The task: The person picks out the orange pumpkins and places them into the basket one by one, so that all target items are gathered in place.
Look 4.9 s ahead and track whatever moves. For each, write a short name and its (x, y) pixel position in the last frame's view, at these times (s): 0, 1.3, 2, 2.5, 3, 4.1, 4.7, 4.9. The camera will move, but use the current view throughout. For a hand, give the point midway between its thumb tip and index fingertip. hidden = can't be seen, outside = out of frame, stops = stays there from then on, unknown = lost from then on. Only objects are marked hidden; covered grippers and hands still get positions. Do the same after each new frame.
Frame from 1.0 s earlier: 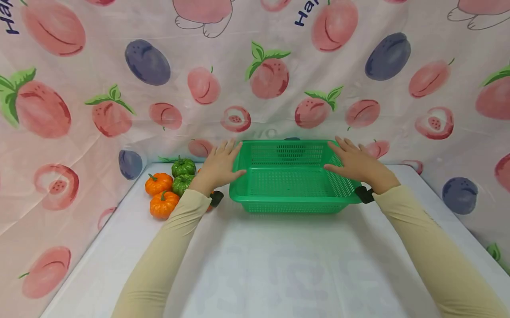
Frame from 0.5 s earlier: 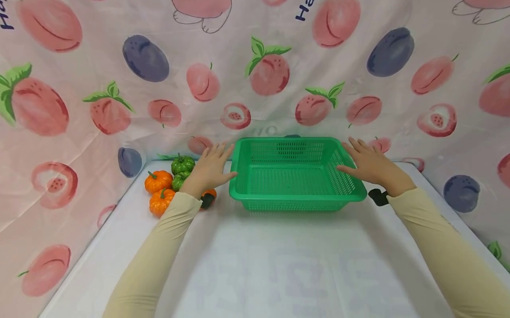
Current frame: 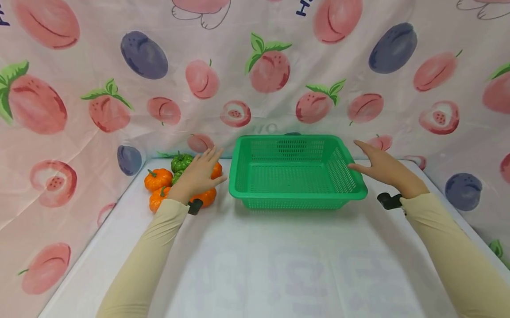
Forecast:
left hand: (227, 163) (200, 183) (200, 189) (201, 189) (200, 191) (205, 193) (204, 193) unknown
right hand: (352, 155) (359, 161) (357, 168) stops

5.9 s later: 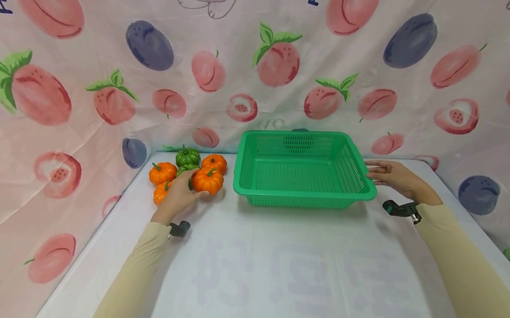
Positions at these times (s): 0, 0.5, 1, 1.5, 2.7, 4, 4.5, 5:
small orange pumpkin: (207, 181) (206, 166) (214, 149) (235, 139) (285, 138) (307, 146) (316, 152) (323, 157)
left hand: (205, 180) (204, 165) (212, 148) (233, 138) (282, 138) (306, 144) (314, 150) (321, 155)

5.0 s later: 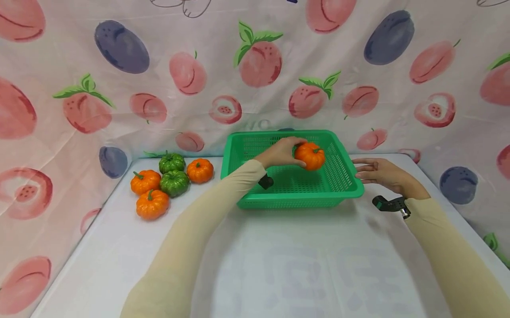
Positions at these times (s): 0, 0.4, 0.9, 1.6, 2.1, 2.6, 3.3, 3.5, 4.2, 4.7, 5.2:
small orange pumpkin: (310, 156) (313, 163) (317, 172) (320, 180) (319, 182) stops
left hand: (309, 154) (312, 160) (316, 170) (320, 179) (319, 181) (318, 183) (317, 185) (317, 185) (318, 183) (318, 183) (315, 181)

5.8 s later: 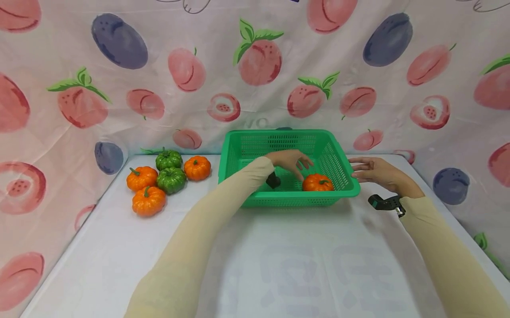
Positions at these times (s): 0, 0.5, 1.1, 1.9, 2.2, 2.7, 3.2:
left hand: (310, 173) (304, 163) (289, 157) (255, 154) (240, 157) (211, 163) (186, 174)

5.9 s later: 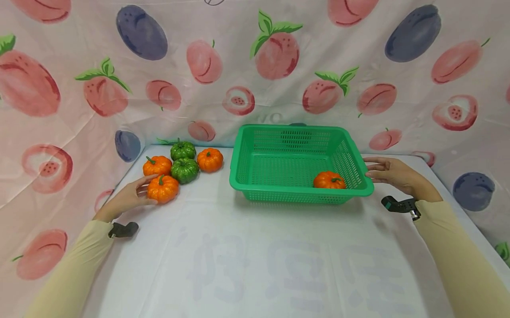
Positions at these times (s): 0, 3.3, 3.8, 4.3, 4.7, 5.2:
small orange pumpkin: (163, 189) (192, 146) (209, 142) (225, 141) (239, 137) (253, 135)
left hand: (334, 176) (191, 145) (207, 141) (223, 138) (235, 135) (250, 132)

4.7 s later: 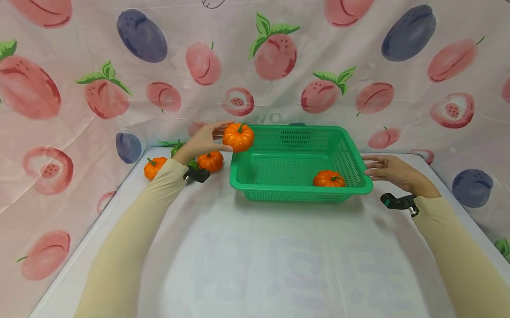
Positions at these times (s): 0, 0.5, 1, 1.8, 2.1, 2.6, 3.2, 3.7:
small orange pumpkin: (238, 137) (252, 135) (266, 132) (295, 132) (302, 134) (312, 139) (319, 146) (321, 152)
left hand: (235, 135) (250, 132) (264, 130) (292, 130) (300, 132) (311, 137) (318, 144) (321, 149)

